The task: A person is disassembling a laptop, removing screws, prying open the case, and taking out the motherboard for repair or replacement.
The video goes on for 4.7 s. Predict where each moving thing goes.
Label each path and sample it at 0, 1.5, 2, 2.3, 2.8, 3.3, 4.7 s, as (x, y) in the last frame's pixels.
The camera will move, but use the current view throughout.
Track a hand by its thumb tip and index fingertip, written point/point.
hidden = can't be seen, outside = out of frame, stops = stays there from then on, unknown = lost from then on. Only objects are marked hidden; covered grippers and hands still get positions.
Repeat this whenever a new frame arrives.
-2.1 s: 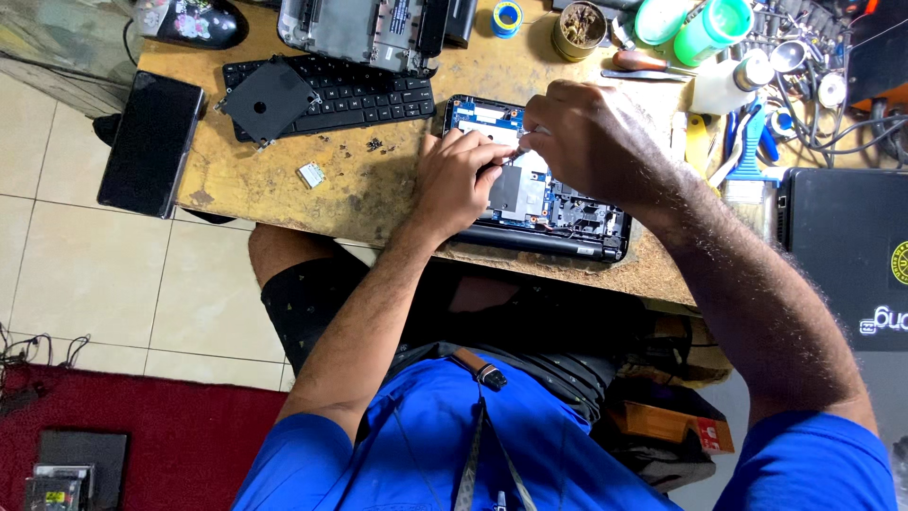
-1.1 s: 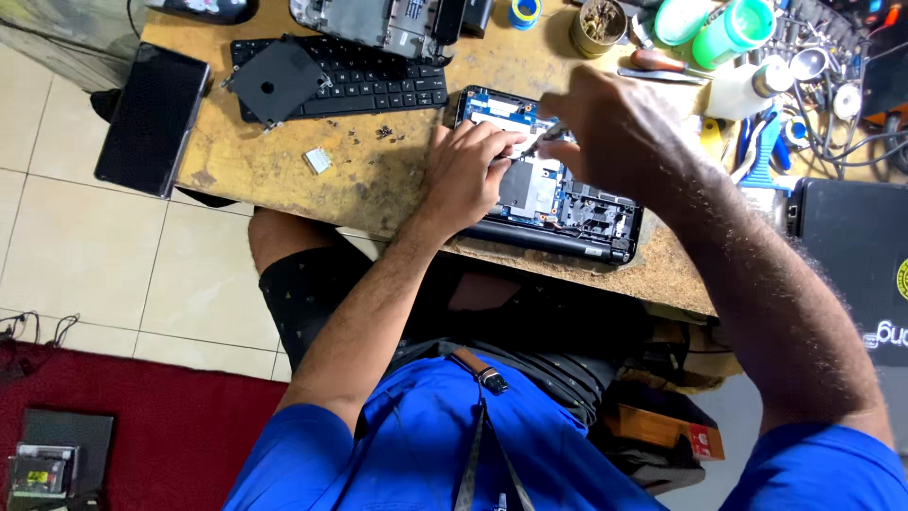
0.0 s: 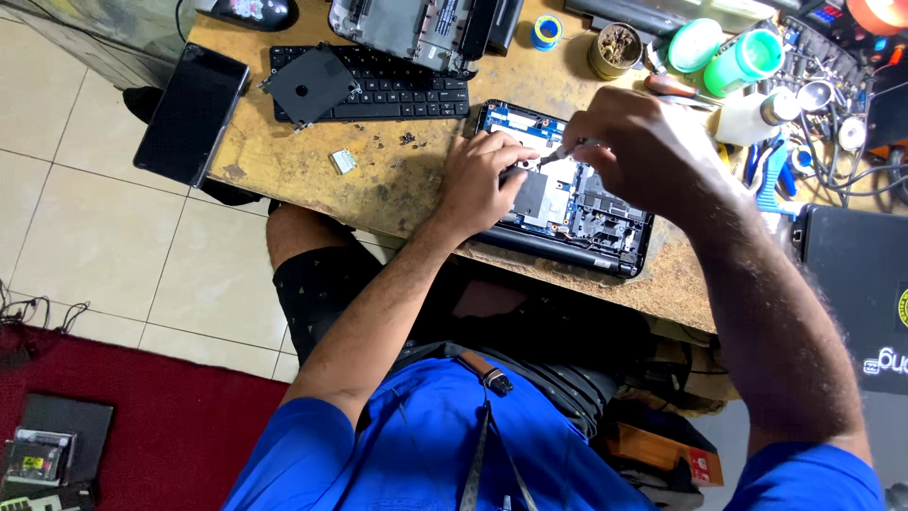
gray and black precision screwdriver: (567, 150) (549, 147) (560, 153) (569, 159) (568, 158) (559, 151) (536, 144)
left hand: (526, 174)/(537, 152) (377, 160)/(379, 162) (370, 158)/(377, 153) (354, 161)/(359, 157) (461, 163)/(463, 156) (503, 170)/(529, 140) (497, 162)/(505, 135)
right hand: (578, 152)/(571, 153) (550, 141)/(551, 143) (561, 149)/(566, 152) (566, 156)/(576, 156) (573, 156)/(572, 147) (562, 144)/(560, 146) (537, 130)/(538, 129)

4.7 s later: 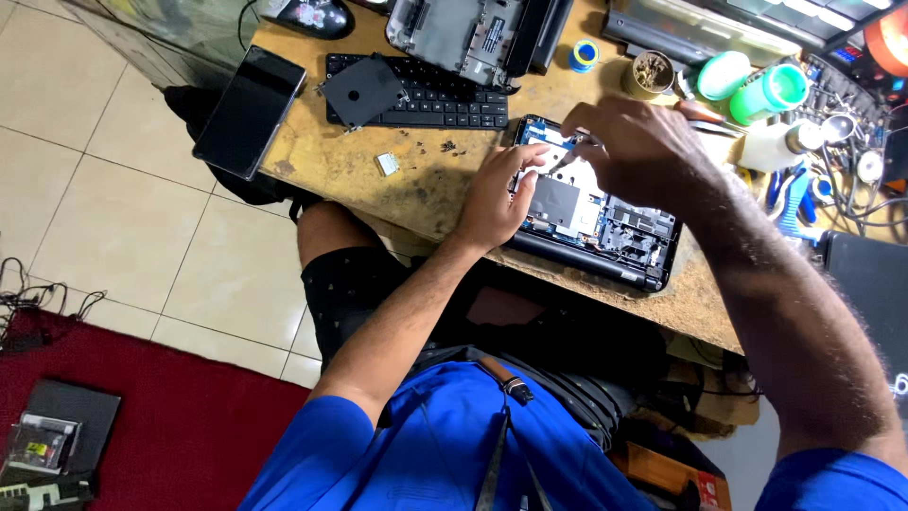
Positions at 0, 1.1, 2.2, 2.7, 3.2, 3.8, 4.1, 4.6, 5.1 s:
gray and black precision screwdriver: (575, 153) (587, 148) (558, 128) (552, 125) (557, 118) (554, 114) (558, 115) (565, 121) (628, 140)
left hand: (533, 170)/(544, 144) (530, 164)/(532, 139) (424, 151)/(418, 152) (435, 169)/(437, 171) (434, 166)/(436, 163) (493, 152)/(498, 144) (521, 161)/(522, 138) (522, 159)/(520, 137) (447, 161)/(433, 163)
right hand: (578, 140)/(576, 140) (592, 151)/(590, 146) (559, 120)/(565, 125) (556, 110)/(560, 121) (550, 126)/(551, 119) (572, 113)/(541, 109) (548, 134)/(555, 102) (567, 121)/(563, 117) (632, 139)/(637, 135)

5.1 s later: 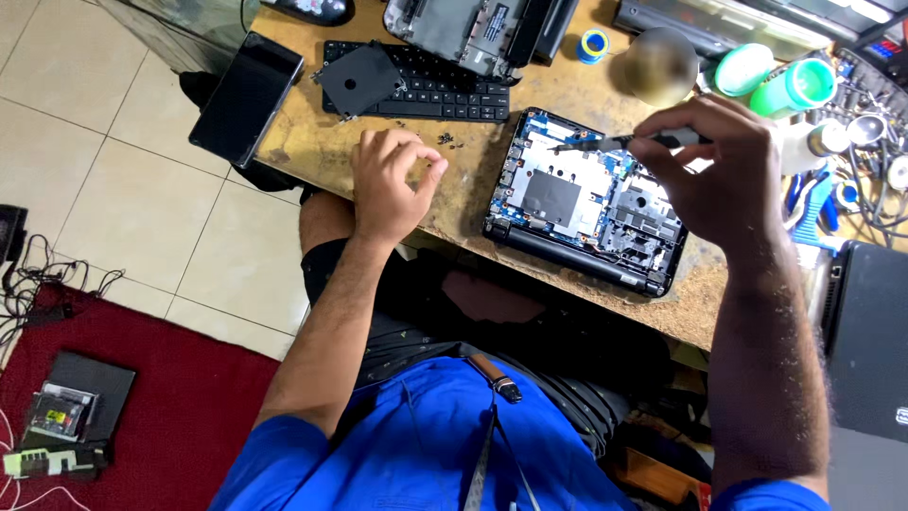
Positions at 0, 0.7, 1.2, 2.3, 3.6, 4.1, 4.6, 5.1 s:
gray and black precision screwdriver: (627, 142) (674, 136) (658, 138) (651, 130) (659, 119) (658, 125) (646, 165) (639, 192)
left hand: (443, 157)/(429, 158) (441, 166)/(445, 168) (447, 169)/(447, 163) (580, 177)/(583, 164) (568, 169)/(575, 164) (569, 165)/(573, 161) (563, 185)/(564, 172) (451, 163)/(449, 155)
right hand: (632, 140)/(637, 136) (683, 132)/(680, 133) (669, 129)/(672, 131) (647, 106)/(684, 119) (681, 131)/(645, 109) (664, 131)/(661, 130) (654, 175)/(664, 169) (638, 202)/(655, 191)

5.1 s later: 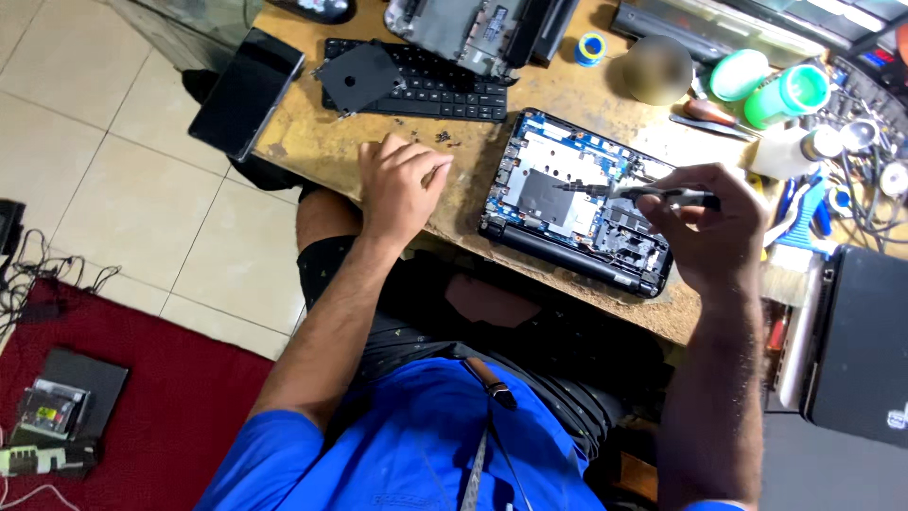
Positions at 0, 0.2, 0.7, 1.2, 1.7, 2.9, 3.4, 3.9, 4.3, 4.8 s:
gray and black precision screwdriver: (638, 193) (673, 196) (611, 229) (562, 236) (562, 234) (544, 238) (567, 242) (598, 229) (598, 231) (605, 231)
left hand: (451, 162)/(450, 154) (453, 163)/(452, 160) (445, 169)/(455, 165) (526, 225)/(521, 221) (527, 227)/(521, 224) (528, 227)/(527, 224) (520, 210)/(523, 200) (518, 200)/(521, 172) (519, 209)/(519, 168) (527, 217)/(533, 172)
right hand: (637, 202)/(654, 192) (671, 202)/(693, 202) (590, 226)/(598, 223) (548, 237)/(557, 229) (547, 235)/(552, 234) (540, 238)/(542, 230) (558, 239)/(564, 218) (576, 242)/(596, 222) (577, 246)/(605, 219) (573, 240)/(589, 214)

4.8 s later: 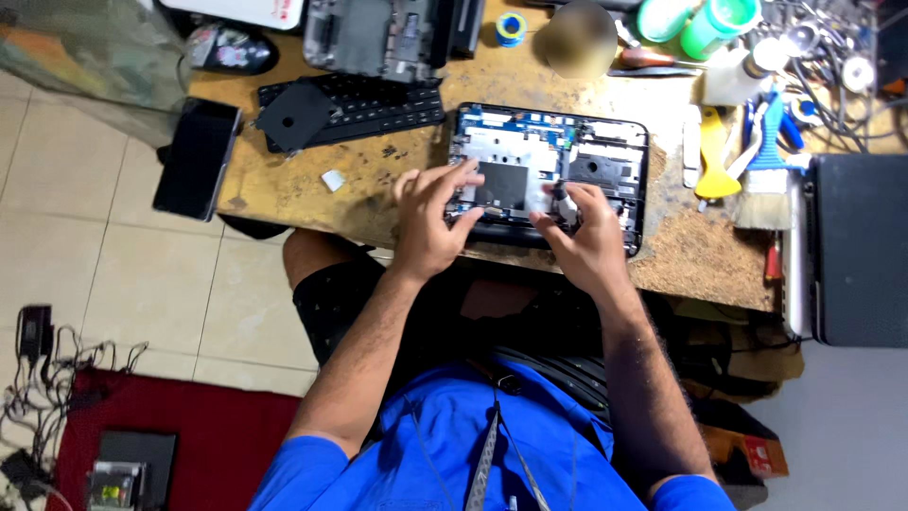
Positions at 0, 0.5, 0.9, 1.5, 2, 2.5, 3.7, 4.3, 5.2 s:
gray and black precision screwdriver: (563, 203) (592, 183) (587, 180) (628, 190) (611, 193) (595, 179) (578, 150) (588, 143) (575, 146)
silver metal shield plate with black square: (506, 173) (506, 167) (499, 153) (367, 30) (369, 44) stops
left hand: (484, 207)/(477, 164) (474, 195)/(466, 155) (457, 183)/(445, 146) (352, 65)/(347, 49) (371, 75)/(330, 47) (501, 225)/(498, 205) (442, 177)/(447, 144) (439, 175)/(446, 144) (445, 153)/(450, 127)
right hand: (533, 219)/(544, 190) (551, 191)/(567, 159) (540, 189)/(546, 154) (587, 194)/(593, 172) (575, 198)/(580, 178) (578, 176)/(576, 168) (549, 171)/(575, 171) (549, 157)/(565, 162) (552, 160)/(566, 149)

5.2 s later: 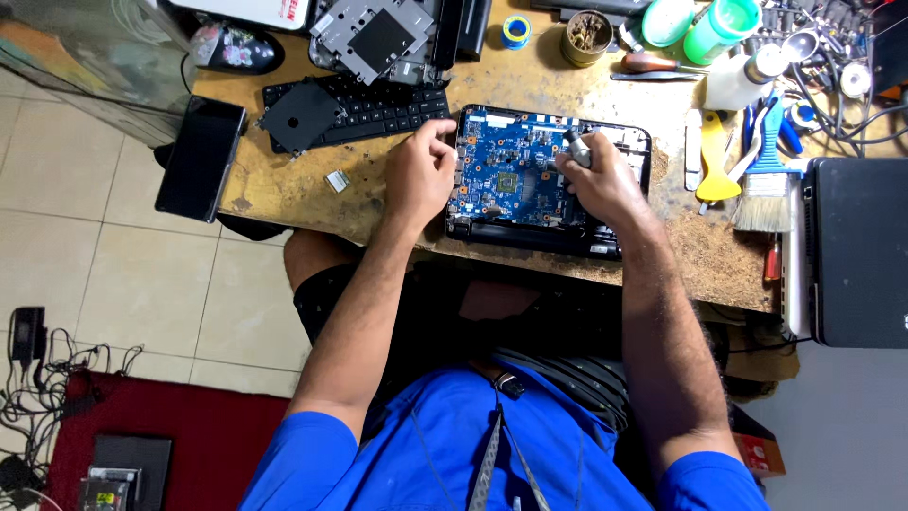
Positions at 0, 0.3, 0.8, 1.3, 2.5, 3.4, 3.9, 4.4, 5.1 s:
gray and black precision screwdriver: (579, 149) (575, 146) (591, 150) (575, 159) (580, 162) (584, 165) (572, 168) (579, 158) (634, 150)
blue laptop motherboard: (516, 168) (515, 170) (515, 169) (513, 169) (516, 169) (517, 169) (516, 170) (516, 171) (555, 153)
left hand: (450, 156)/(456, 130) (446, 153)/(457, 136) (441, 166)/(450, 147) (443, 170)/(451, 152) (445, 167)/(449, 154) (441, 185)/(443, 171) (446, 159)/(455, 150) (450, 161)/(456, 146) (456, 148)/(461, 139)
right hand: (556, 162)/(569, 151) (562, 162)/(575, 156) (564, 156)/(571, 149) (560, 174)/(571, 148) (566, 175)/(576, 149) (560, 179)/(572, 146) (556, 173)/(574, 157) (565, 163)/(577, 157) (611, 144)/(613, 137)

